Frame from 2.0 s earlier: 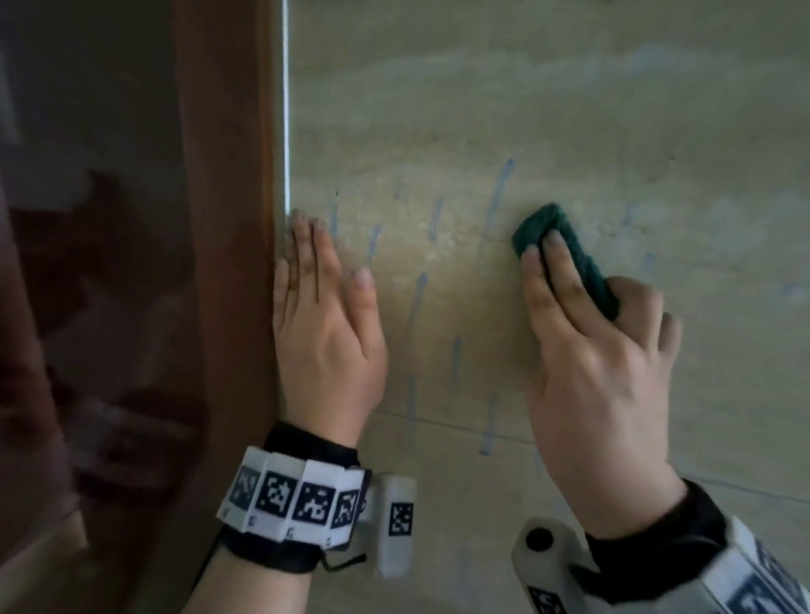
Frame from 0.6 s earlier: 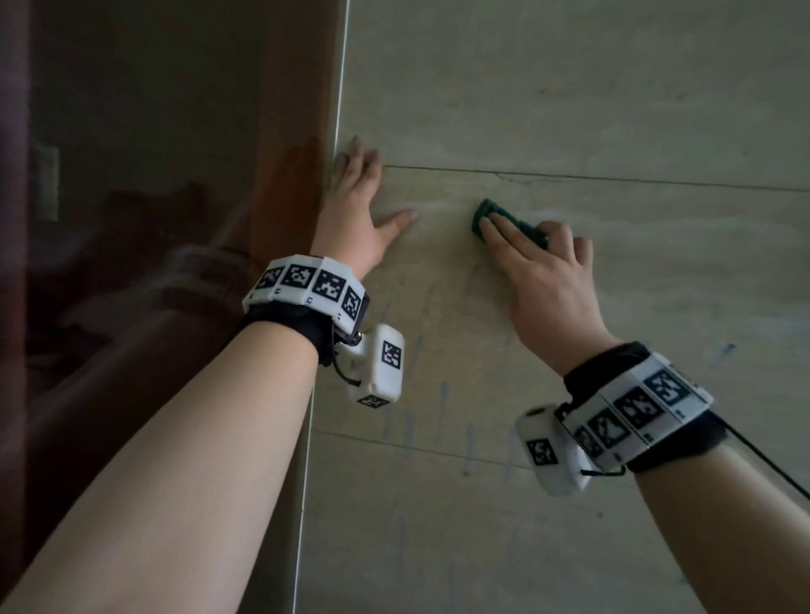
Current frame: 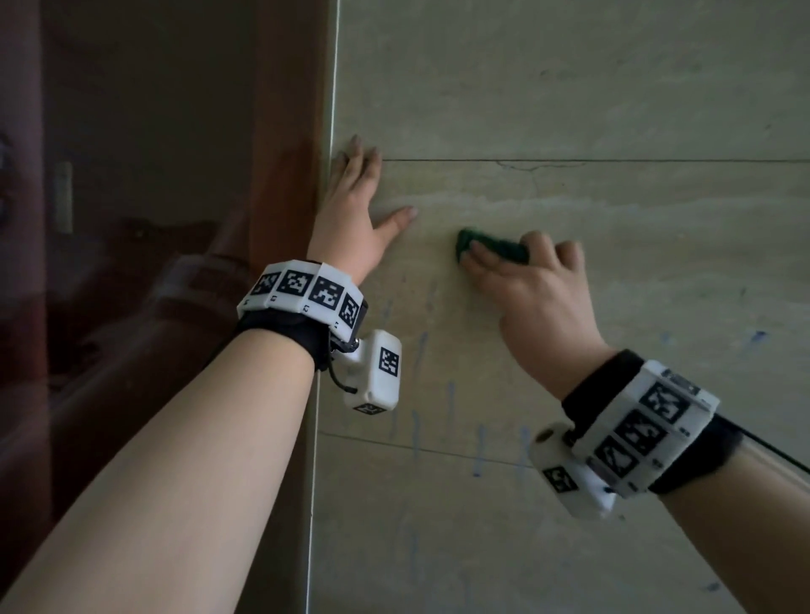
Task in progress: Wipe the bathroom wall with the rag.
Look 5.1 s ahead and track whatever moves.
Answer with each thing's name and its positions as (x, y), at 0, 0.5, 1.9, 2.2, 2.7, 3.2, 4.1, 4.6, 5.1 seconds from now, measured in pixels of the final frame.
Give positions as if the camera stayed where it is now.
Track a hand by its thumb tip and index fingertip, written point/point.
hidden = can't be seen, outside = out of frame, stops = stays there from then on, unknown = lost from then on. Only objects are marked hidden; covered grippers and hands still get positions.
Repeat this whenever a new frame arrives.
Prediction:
dark green rag: (489, 247) (451, 263) (427, 355) (426, 355) (373, 226) (372, 270) (444, 296) (376, 315) (388, 351)
left hand: (412, 206)/(369, 146) (412, 207)/(370, 147) (349, 274)/(326, 233) (362, 366)/(330, 310) (382, 367)/(331, 304) (384, 374)/(318, 308) (374, 244)/(313, 201) (395, 260)/(354, 188) (397, 263)/(354, 191)
right hand: (501, 279)/(470, 257) (458, 289)/(435, 279) (453, 372)/(414, 372) (447, 371)/(414, 378) (396, 256)/(361, 234) (382, 298)/(364, 291) (468, 323)/(425, 304) (381, 350)/(357, 329) (405, 442)/(391, 453)

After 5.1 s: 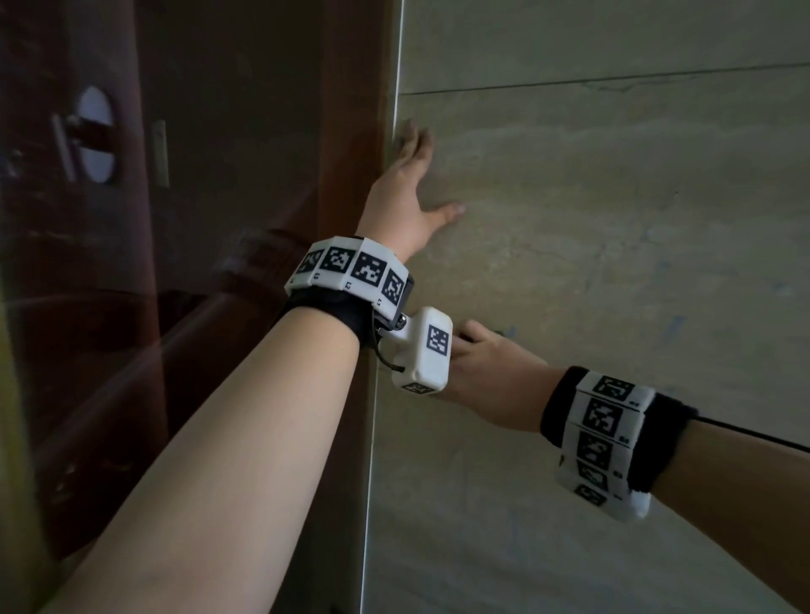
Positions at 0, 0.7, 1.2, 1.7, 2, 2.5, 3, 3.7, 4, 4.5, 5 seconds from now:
dark green rag: (449, 294) (465, 346) (467, 372) (483, 360) (519, 277) (474, 358) (633, 165) (580, 307) (651, 209) (611, 267) (596, 282)
left hand: (461, 204)/(420, 127) (459, 259)/(428, 189) (463, 267)/(430, 191) (465, 270)/(431, 194) (467, 277)/(432, 201) (461, 280)/(438, 207) (481, 281)/(445, 197) (541, 248)/(513, 168) (537, 259)/(512, 170) (526, 278)/(509, 190) (524, 288)/(507, 204)
right hand: (462, 382)/(448, 392) (482, 357)/(458, 362) (472, 391)/(455, 397) (502, 382)/(472, 372) (531, 298)/(493, 295) (490, 373)/(462, 370) (647, 208)/(606, 162) (611, 317)/(558, 313) (658, 250)/(618, 224) (624, 294)/(577, 275) (611, 318)/(567, 289)

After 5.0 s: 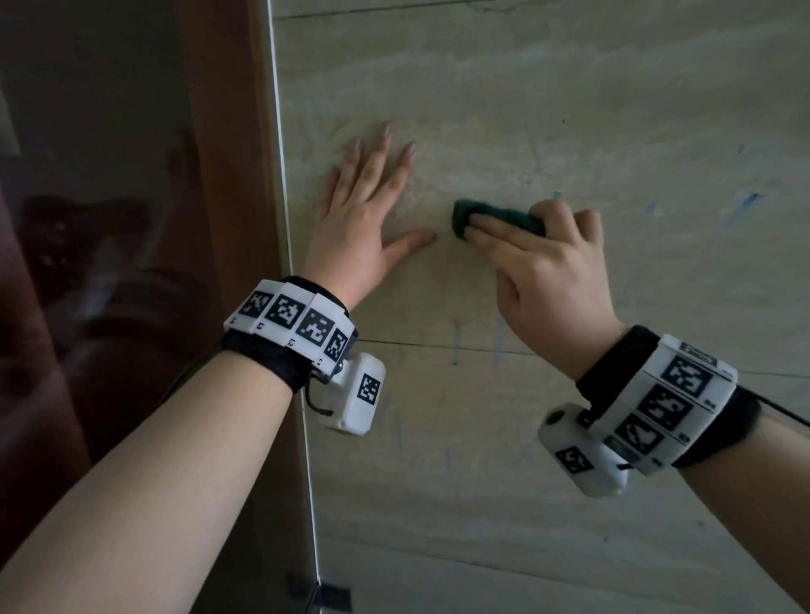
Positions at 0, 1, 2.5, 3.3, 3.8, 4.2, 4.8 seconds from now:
dark green rag: (496, 218) (460, 357) (424, 322) (584, 218) (603, 190) (568, 197) (539, 225)
left hand: (432, 233)/(407, 144) (429, 270)/(404, 187) (420, 264)/(408, 192) (473, 202)/(440, 100) (500, 165)/(467, 65) (539, 146)/(546, 123) (537, 212)/(531, 189)
right hand: (512, 252)/(471, 228) (478, 370)/(447, 358) (446, 347)/(407, 330) (608, 217)/(571, 161) (595, 161)/(581, 136) (578, 177)/(553, 148) (570, 221)/(592, 200)

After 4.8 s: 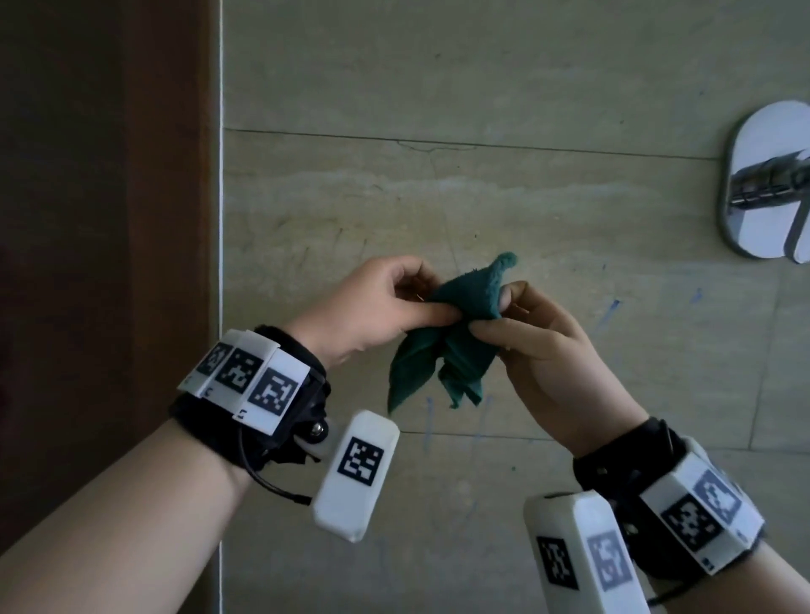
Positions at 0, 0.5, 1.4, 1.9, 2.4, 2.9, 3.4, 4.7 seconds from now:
dark green rag: (458, 327) (464, 315) (445, 334) (480, 318) (505, 318) (511, 289) (507, 303) (525, 238)
left hand: (456, 314)/(450, 294) (435, 291)/(431, 281) (439, 276)/(443, 271) (487, 290)/(493, 278) (463, 235)/(480, 254) (465, 266)/(482, 300) (511, 280)/(511, 270) (427, 241)/(402, 169)
right hand: (481, 328)/(498, 310) (494, 305)/(518, 268) (474, 327)/(480, 343) (504, 282)/(485, 278) (522, 289)/(508, 262) (530, 269)/(510, 260) (510, 289)/(497, 268) (530, 260)/(531, 235)

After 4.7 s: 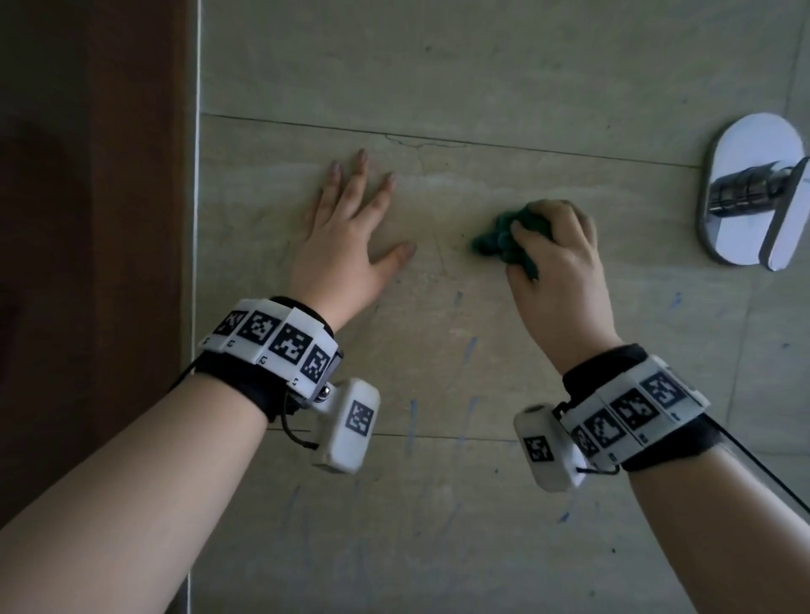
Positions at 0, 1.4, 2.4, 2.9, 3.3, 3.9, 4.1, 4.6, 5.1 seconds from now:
dark green rag: (513, 239) (443, 316) (378, 312) (343, 140) (400, 287) (492, 273) (513, 261) (641, 219) (508, 306)
left hand: (414, 239)/(390, 164) (406, 247)/(394, 182) (298, 173)/(287, 123) (262, 172)/(244, 123) (355, 195)/(359, 175) (486, 263)/(500, 239) (500, 247)/(500, 234) (474, 239)/(480, 183) (476, 256)/(464, 188)
right hand: (517, 261)/(519, 235) (456, 332)/(449, 312) (398, 319)/(393, 307) (364, 153)/(365, 144) (401, 293)/(391, 272) (506, 280)/(501, 269) (526, 260)/(517, 250) (650, 227)/(656, 196) (546, 331)/(508, 310)

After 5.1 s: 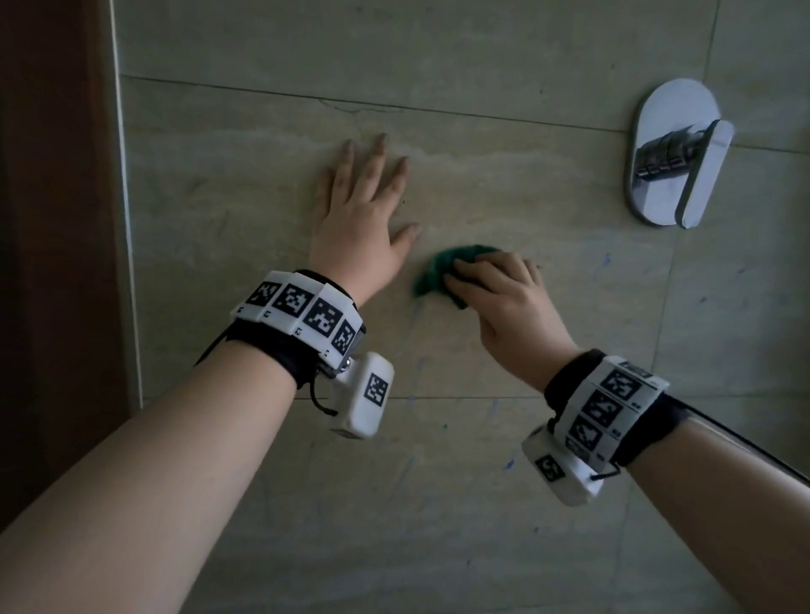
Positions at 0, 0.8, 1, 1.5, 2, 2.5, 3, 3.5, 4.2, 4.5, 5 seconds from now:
dark green rag: (451, 271) (579, 188) (537, 267) (587, 178) (611, 231) (574, 189) (552, 229) (465, 241) (417, 273) (362, 382) (410, 338)
left hand: (418, 223)/(403, 155) (487, 215)/(473, 142) (498, 209)/(479, 142) (498, 208)/(481, 141) (500, 220)/(479, 149) (492, 222)/(482, 153) (452, 232)/(447, 173) (393, 252)/(382, 190) (376, 261)/(376, 210) (371, 262)/(375, 214) (394, 259)/(396, 213)
right hand: (486, 293)/(451, 275) (609, 232)/(579, 191) (572, 308)/(530, 280) (607, 226)/(587, 180) (632, 273)/(611, 231) (594, 227)/(567, 188) (571, 266)/(545, 235) (489, 274)/(462, 248) (439, 308)/(414, 285) (381, 388)/(360, 391) (437, 366)/(407, 351)

